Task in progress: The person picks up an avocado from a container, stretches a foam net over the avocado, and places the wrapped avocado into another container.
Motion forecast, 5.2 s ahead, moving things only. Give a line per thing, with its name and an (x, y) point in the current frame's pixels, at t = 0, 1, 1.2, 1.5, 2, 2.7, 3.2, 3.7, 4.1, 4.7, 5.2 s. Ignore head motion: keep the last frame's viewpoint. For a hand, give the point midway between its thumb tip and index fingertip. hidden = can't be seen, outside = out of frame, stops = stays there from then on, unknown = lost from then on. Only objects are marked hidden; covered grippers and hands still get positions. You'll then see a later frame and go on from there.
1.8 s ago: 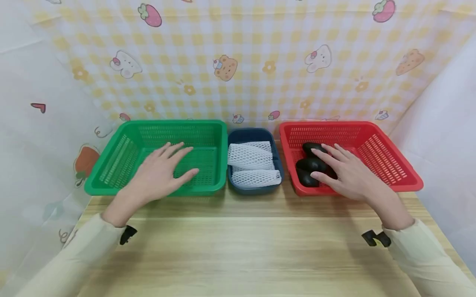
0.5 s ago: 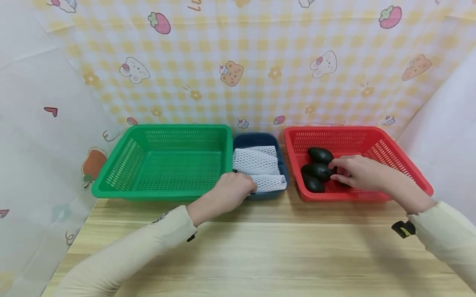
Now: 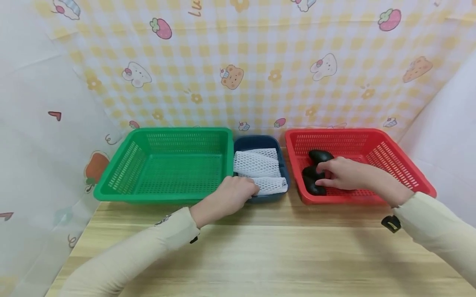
dark avocado: (315, 186) (314, 184) (313, 182) (313, 181) (313, 182) (314, 181) (313, 180) (316, 175) (318, 171) stops
right hand: (315, 182) (306, 185) (306, 186) (306, 187) (308, 189) (310, 184) (312, 182) (316, 178) (318, 176) (318, 173) (315, 172)

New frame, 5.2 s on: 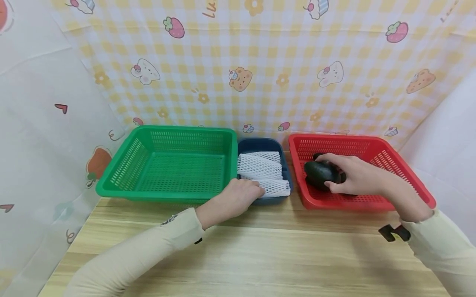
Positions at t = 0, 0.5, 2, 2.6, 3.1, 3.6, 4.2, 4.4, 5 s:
dark avocado: (321, 172) (316, 176) (297, 197) (287, 214) (280, 226) (277, 232) stops
right hand: (319, 176) (315, 181) (296, 200) (286, 217) (279, 229) (275, 235) stops

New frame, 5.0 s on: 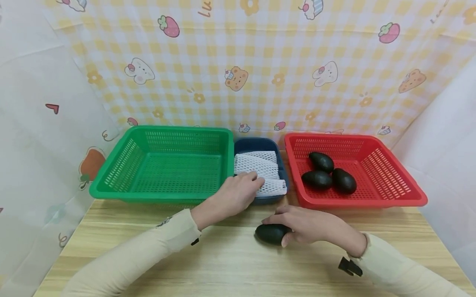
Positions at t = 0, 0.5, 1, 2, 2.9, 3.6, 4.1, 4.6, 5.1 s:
white foam net sleeve: (264, 187) (264, 188) (264, 188) (270, 189) (266, 185) (258, 178) stops
left hand: (257, 191) (256, 189) (257, 190) (261, 190) (253, 184) (245, 178) (243, 179) (242, 180) (240, 175)

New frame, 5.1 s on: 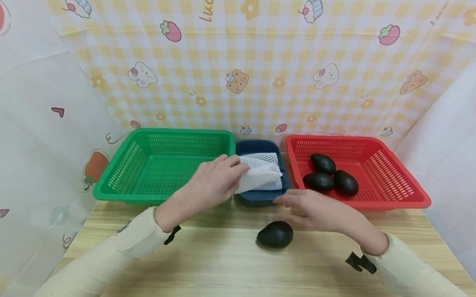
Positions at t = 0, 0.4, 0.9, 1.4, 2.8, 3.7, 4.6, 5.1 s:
white foam net sleeve: (257, 178) (257, 177) (261, 182) (262, 182) (252, 179) (248, 185) stops
left hand: (241, 176) (241, 175) (246, 177) (239, 178) (226, 168) (219, 164) (222, 171) (220, 172)
right hand: (276, 214) (284, 186) (281, 190) (285, 190) (274, 196) (273, 214) (272, 230) (272, 242)

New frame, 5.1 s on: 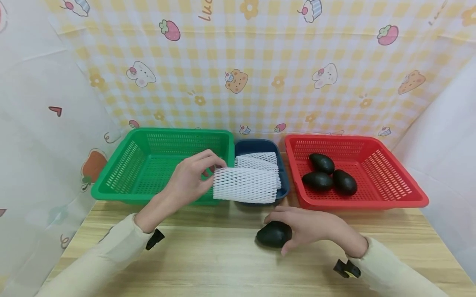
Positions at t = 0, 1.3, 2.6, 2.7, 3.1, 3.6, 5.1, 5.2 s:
dark avocado: (274, 234) (279, 227) (295, 193) (295, 190) (289, 187) (282, 187) (274, 186) (274, 186)
white foam net sleeve: (245, 185) (245, 187) (243, 186) (243, 186) (247, 186) (251, 187) (256, 185) (256, 185)
left hand: (219, 172) (219, 174) (218, 175) (218, 175) (220, 175) (225, 177) (250, 186) (253, 187)
right hand: (271, 241) (276, 231) (292, 198) (291, 196) (286, 192) (280, 189) (273, 188) (272, 188)

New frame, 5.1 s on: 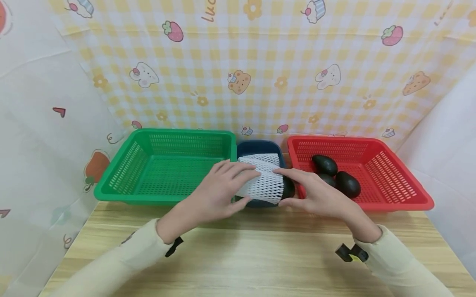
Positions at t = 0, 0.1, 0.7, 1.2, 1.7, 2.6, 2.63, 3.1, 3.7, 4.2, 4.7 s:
dark avocado: (277, 187) (277, 187) (272, 188) (270, 181) (266, 181) (261, 179) (261, 179) (258, 178) (255, 178) stops
white foam net sleeve: (259, 186) (259, 187) (258, 184) (255, 180) (255, 180) (254, 178) stops
right hand: (275, 190) (274, 190) (273, 191) (280, 187) (277, 185) (274, 183) (274, 183) (270, 182) (268, 182) (265, 183) (263, 181)

